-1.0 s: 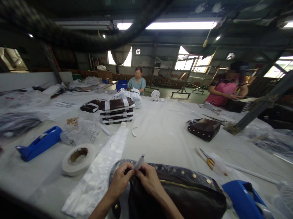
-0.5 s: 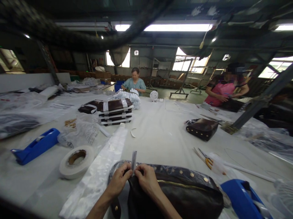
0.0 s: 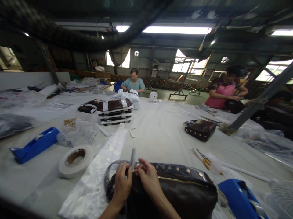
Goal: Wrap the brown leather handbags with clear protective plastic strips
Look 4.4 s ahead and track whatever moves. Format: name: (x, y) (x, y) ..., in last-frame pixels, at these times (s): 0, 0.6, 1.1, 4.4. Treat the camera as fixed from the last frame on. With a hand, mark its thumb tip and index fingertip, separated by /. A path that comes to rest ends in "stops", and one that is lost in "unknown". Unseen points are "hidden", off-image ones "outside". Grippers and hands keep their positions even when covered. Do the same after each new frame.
brown leather handbag with studded strap: (165, 192) (167, 191) (168, 191) (169, 204)
narrow rolled plastic sleeve: (133, 158) (138, 162) (141, 163) (143, 166)
left hand: (130, 167)/(132, 168) (129, 171)/(133, 172) (134, 170)/(135, 162) (137, 170)/(135, 168)
right hand: (138, 167)/(138, 159) (130, 166)/(132, 163) (133, 167)/(134, 163) (207, 212)/(205, 215)

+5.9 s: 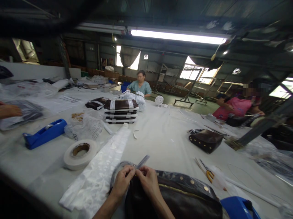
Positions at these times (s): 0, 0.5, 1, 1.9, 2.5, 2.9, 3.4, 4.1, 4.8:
brown leather handbag with studded strap: (169, 197) (169, 199) (171, 202) (168, 199) (169, 197) (170, 198) (169, 199) (171, 205) (170, 216)
narrow rolled plastic sleeve: (143, 161) (144, 163) (142, 163) (143, 163) (146, 178) (146, 185) (147, 176) (145, 170) (132, 171)
left hand: (135, 170)/(137, 171) (134, 168)/(136, 170) (135, 172)/(136, 175) (134, 174)/(136, 175) (134, 174)/(137, 176) (134, 175)/(133, 174) (132, 177)/(139, 173) (121, 204)/(125, 202) unknown
right hand: (137, 168)/(137, 174) (138, 168)/(139, 175) (139, 174)/(137, 176) (135, 170)/(136, 171) (138, 173)/(141, 175) (139, 178)/(140, 179) (139, 175)/(142, 172) (141, 172)/(145, 166) (135, 190)/(134, 179)

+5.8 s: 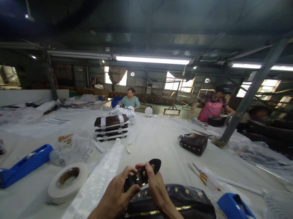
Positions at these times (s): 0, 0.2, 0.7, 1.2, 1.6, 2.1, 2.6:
brown leather handbag with studded strap: (167, 206) (167, 205) (168, 201) (166, 197) (159, 189) (156, 190) (151, 194)
left hand: (139, 183)/(138, 173) (141, 181)/(144, 179) (141, 182)/(141, 183) (134, 180)/(131, 181) (116, 162)/(118, 164) (94, 160)/(95, 163) (100, 162)/(104, 165)
right hand: (146, 161)/(137, 166) (149, 162)/(139, 164) (150, 161)/(140, 170) (152, 156)/(142, 159) (125, 188)/(123, 173) (153, 166)/(156, 166) (158, 155)/(163, 148)

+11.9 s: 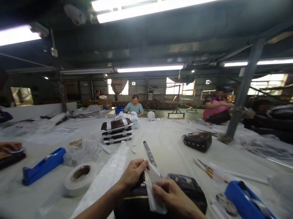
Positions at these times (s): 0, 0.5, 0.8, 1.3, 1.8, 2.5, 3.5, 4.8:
brown leather handbag with studded strap: (160, 201) (156, 207) (157, 197) (157, 199) (159, 196) (161, 196) (163, 195) (163, 193)
translucent plastic wrapping piece: (154, 190) (161, 175) (164, 167) (158, 164) (153, 165) (160, 162) (154, 167) (150, 163)
left hand: (150, 160)/(148, 170) (146, 161)/(148, 166) (143, 176)/(143, 165) (140, 181)/(138, 182) (150, 172)/(144, 179) (150, 160)/(146, 170) (149, 176)/(143, 182) (142, 171)/(140, 172)
right hand: (152, 186)/(155, 200) (161, 168)/(160, 173) (165, 159)/(165, 162) (157, 157)/(157, 160) (153, 157)/(151, 161) (161, 157)/(158, 160) (159, 160)/(157, 163) (152, 157)/(149, 162)

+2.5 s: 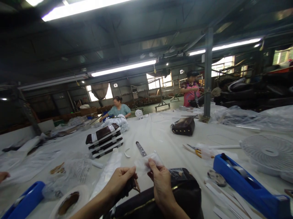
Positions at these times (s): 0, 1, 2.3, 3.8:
brown leather handbag with studded strap: (155, 200) (155, 200) (155, 197) (152, 195)
translucent plastic wrapping piece: (148, 163) (142, 171) (137, 169) (131, 164)
left hand: (137, 165)/(137, 177) (137, 184)/(133, 193) (129, 182)/(130, 181) (118, 188)/(122, 189)
right hand: (148, 157)/(147, 160) (145, 163)/(145, 165) (137, 161)/(137, 167) (122, 175)/(122, 185)

